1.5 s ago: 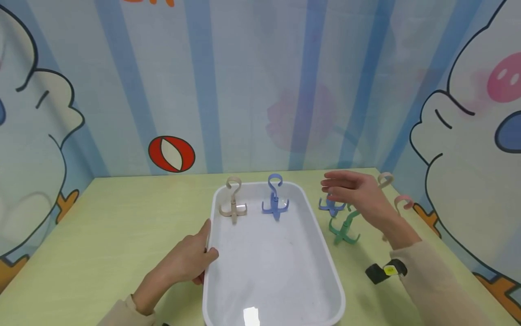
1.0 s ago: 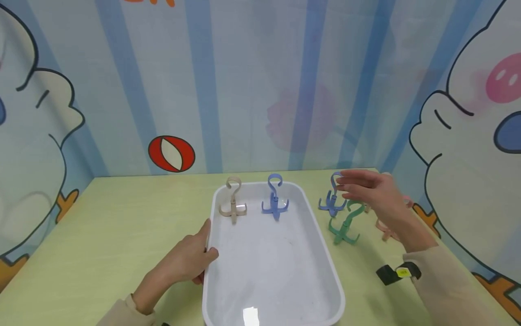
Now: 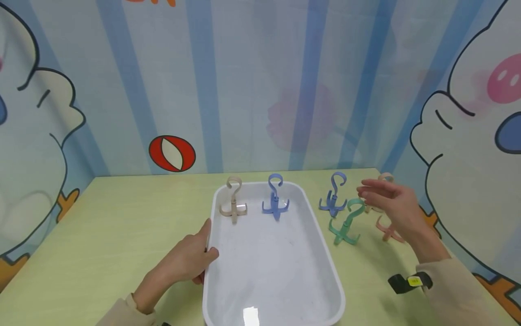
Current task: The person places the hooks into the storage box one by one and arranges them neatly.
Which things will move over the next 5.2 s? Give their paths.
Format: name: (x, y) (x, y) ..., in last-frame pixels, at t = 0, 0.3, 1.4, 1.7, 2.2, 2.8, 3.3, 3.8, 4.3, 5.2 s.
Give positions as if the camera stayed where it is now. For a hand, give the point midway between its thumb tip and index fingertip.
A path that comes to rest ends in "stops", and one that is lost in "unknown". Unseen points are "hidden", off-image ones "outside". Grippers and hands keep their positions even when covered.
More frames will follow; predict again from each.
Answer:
green plastic hook: (347, 225) (347, 225) (346, 225) (346, 225) (346, 225) (346, 225) (347, 223) (347, 219) (343, 213) (335, 207)
right hand: (353, 186) (350, 194) (339, 207) (337, 207) (335, 205) (337, 202) (337, 200) (336, 197) (332, 193) (324, 185)

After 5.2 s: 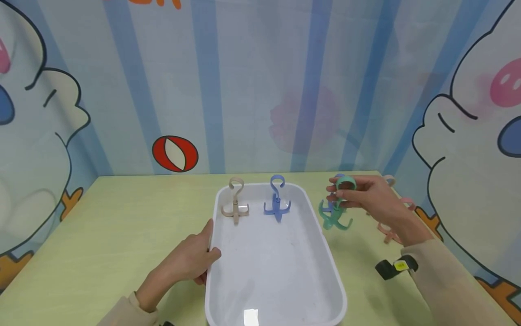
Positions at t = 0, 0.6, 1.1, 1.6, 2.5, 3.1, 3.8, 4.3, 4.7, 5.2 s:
green plastic hook: (337, 208) (316, 204) (301, 206) (285, 210) (269, 218) (259, 225) (249, 229) (243, 230) (239, 231) (236, 232)
right hand: (326, 187) (305, 183) (292, 184) (277, 188) (261, 198) (251, 205) (241, 207) (235, 209) (232, 211) (227, 212)

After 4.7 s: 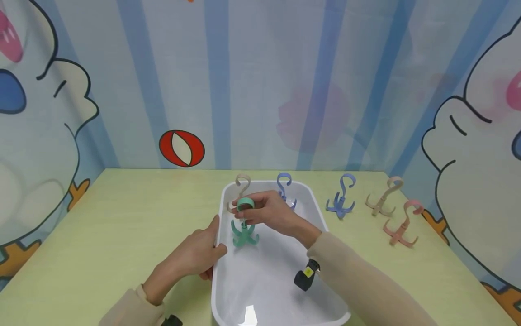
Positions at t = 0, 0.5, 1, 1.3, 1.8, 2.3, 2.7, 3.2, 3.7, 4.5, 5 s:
right hand: (238, 207) (233, 208) (232, 208) (232, 207) (232, 208) (237, 200) (246, 196) (262, 194) (287, 191) (328, 194) (355, 201)

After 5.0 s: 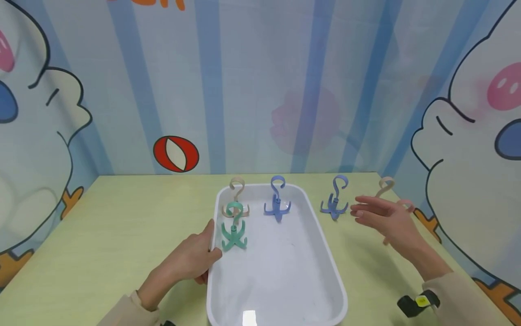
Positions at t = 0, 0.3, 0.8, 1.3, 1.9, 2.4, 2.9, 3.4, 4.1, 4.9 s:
pink plastic hook: (396, 225) (396, 225) (396, 225) (396, 225) (396, 225) (396, 226) (397, 227) (395, 226) (385, 220) (375, 219)
right hand: (348, 202) (364, 206) (386, 212) (403, 213) (394, 209) (386, 205) (381, 205) (381, 203) (371, 198) (361, 194)

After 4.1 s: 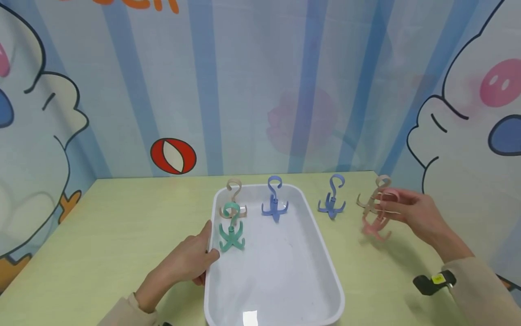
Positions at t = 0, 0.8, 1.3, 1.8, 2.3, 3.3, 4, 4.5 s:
pink plastic hook: (380, 218) (370, 217) (363, 215) (354, 212) (343, 209) (309, 211) (289, 217) (277, 220)
right hand: (368, 196) (358, 193) (351, 190) (343, 187) (332, 184) (298, 187) (279, 193) (267, 196)

